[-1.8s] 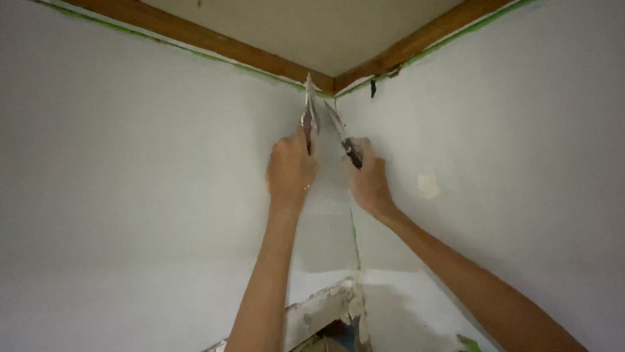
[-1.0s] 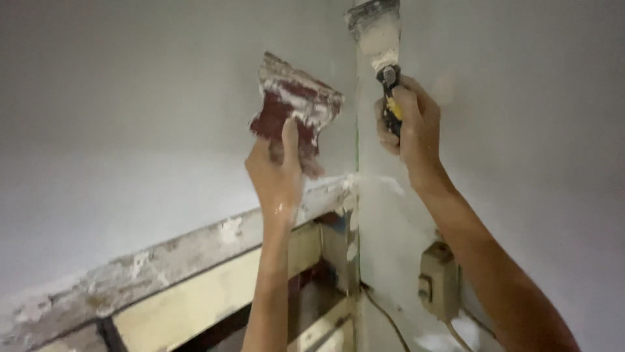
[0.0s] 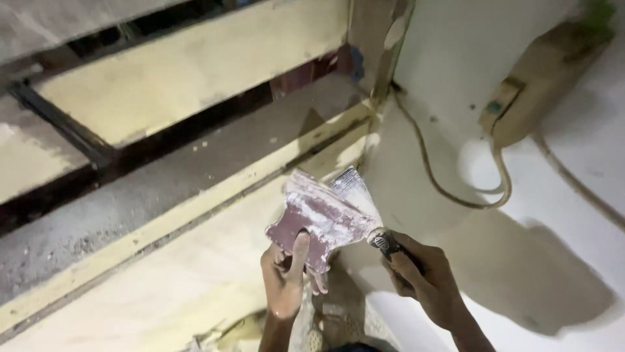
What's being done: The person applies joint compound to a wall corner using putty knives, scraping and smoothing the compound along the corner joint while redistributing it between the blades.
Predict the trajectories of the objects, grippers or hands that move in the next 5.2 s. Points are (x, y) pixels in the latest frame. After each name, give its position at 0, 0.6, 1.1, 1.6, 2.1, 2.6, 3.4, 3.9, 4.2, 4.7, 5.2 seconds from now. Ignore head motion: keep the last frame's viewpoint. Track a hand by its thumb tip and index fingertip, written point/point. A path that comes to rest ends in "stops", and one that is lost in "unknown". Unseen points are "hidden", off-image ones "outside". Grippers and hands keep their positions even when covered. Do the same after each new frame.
wide maroon plastic scraper: (316, 221) (307, 253) (301, 246) (299, 250) (305, 253) (306, 246) (309, 247) (312, 249) (315, 252) (311, 251) (307, 253)
metal putty knife with black-and-yellow handle: (373, 227) (371, 250) (357, 281) (377, 249) (368, 258) (359, 270) (357, 256) (341, 262) (334, 263) stops
left hand: (304, 237)/(314, 252) (296, 271)/(309, 287) (290, 265)/(303, 279) (299, 269)/(306, 270) (302, 266)/(308, 281) (296, 257)/(304, 268) (317, 261)/(316, 258) (322, 263)/(321, 261) (325, 268)/(319, 252) (321, 265)/(318, 256) (317, 264)/(312, 255)
right hand: (394, 256)/(378, 239) (395, 269)/(375, 259) (374, 294)/(364, 280) (386, 270)/(377, 255) (378, 276)/(368, 262) (376, 283)/(367, 271) (361, 274)/(357, 258) (345, 283)/(341, 268) (339, 283)/(331, 269) (341, 286)/(334, 272) (342, 284)/(335, 274)

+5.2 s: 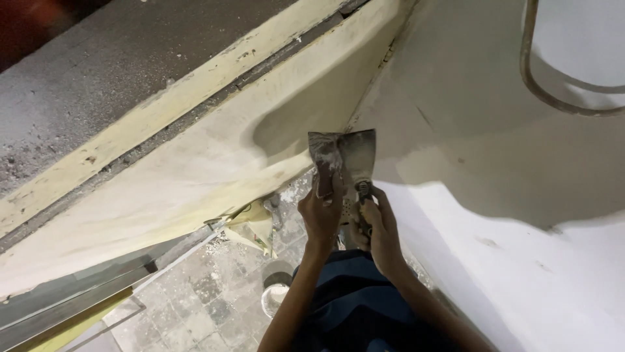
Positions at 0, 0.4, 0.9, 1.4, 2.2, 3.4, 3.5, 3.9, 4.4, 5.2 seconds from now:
right hand: (369, 203)/(358, 189) (370, 201)/(359, 187) (369, 197)/(359, 187) (370, 192)/(360, 175) unknown

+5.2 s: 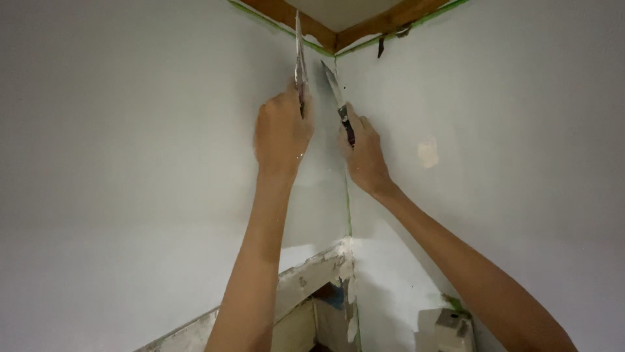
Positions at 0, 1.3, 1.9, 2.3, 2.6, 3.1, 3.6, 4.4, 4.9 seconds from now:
wide maroon plastic scraper: (301, 65) (303, 69) (305, 67) (305, 67) (304, 70) (306, 80) outside outside outside
metal putty knife with black-and-yellow handle: (340, 105) (349, 105) (350, 98) (352, 98) (350, 102) (363, 118) outside outside outside
left hand: (307, 89)/(300, 102) (309, 93)/(300, 101) (311, 93)/(301, 100) (310, 89)/(302, 97) (310, 92)/(301, 107) (312, 100)/(310, 121) outside outside outside
right hand: (343, 132)/(349, 105) (353, 131)/(358, 106) (351, 124)/(359, 97) (354, 125)/(360, 98) (354, 131)/(359, 104) (374, 143)/(369, 119) outside outside outside

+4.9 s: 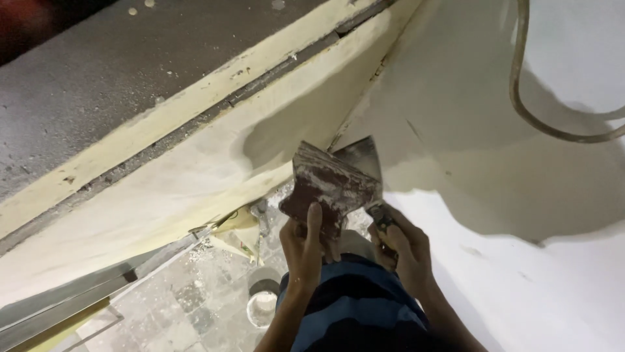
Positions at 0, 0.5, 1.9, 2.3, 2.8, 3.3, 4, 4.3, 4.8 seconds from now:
wide maroon plastic scraper: (327, 188) (326, 195) (319, 190) (313, 187) (303, 194) (333, 224) (335, 228) (305, 205) (317, 222)
metal putty knife with black-and-yellow handle: (374, 201) (371, 214) (373, 201) (374, 211) (377, 216) (381, 213) (388, 217) (391, 222) (375, 228)
left hand: (315, 207)/(329, 228) (313, 205)/(322, 230) (326, 210)/(322, 198) (316, 210)/(317, 212) (303, 214)/(308, 224) (336, 245)/(331, 255) (332, 255)/(336, 250) (306, 233)/(310, 229) (327, 245)/(325, 230)
right hand: (392, 228)/(374, 207) (388, 237)/(372, 218) (385, 225)/(372, 206) (399, 223)/(379, 221) (401, 226)/(379, 217) (405, 224)/(381, 222) (414, 227)/(389, 224) (419, 235)/(398, 233) (406, 239)/(379, 234)

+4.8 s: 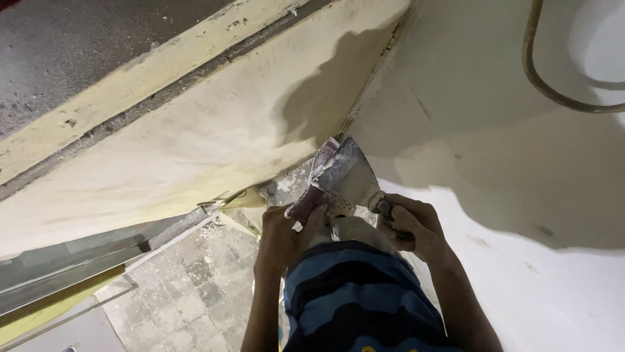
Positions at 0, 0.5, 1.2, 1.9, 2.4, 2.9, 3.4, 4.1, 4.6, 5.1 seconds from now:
wide maroon plastic scraper: (312, 186) (309, 182) (312, 174) (305, 174) (309, 175) (318, 151) (341, 145) (329, 145) (330, 76) hidden
metal putty knife with black-and-yellow handle: (371, 196) (403, 169) (382, 180) (379, 181) (373, 196) (418, 165) (379, 164) (370, 166) (481, 98) hidden
left hand: (320, 209)/(320, 194) (293, 197)/(305, 209) (302, 189)/(312, 205) (292, 191)/(301, 210) (296, 187)/(295, 213) (307, 175)/(309, 172) (337, 169)/(335, 158) (325, 171)/(320, 159) (332, 122)/(326, 147) unknown
right hand: (401, 207)/(375, 202) (425, 184)/(401, 179) (404, 196)/(385, 183) (397, 197)/(380, 187) (390, 213)/(381, 197) (426, 188)/(417, 173) (384, 189)/(374, 169) (378, 192)/(360, 183) (488, 152)/(466, 115) unknown

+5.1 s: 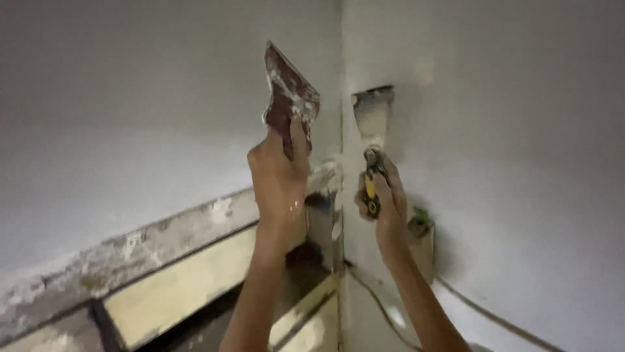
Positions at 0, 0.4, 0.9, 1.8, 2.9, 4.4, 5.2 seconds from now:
wide maroon plastic scraper: (290, 98) outside outside outside outside outside outside
metal putty knife with black-and-yellow handle: (373, 149) outside outside outside outside outside outside
left hand: (298, 123)/(298, 140) outside outside outside outside outside outside
right hand: (377, 174)/(370, 159) outside outside outside outside outside outside

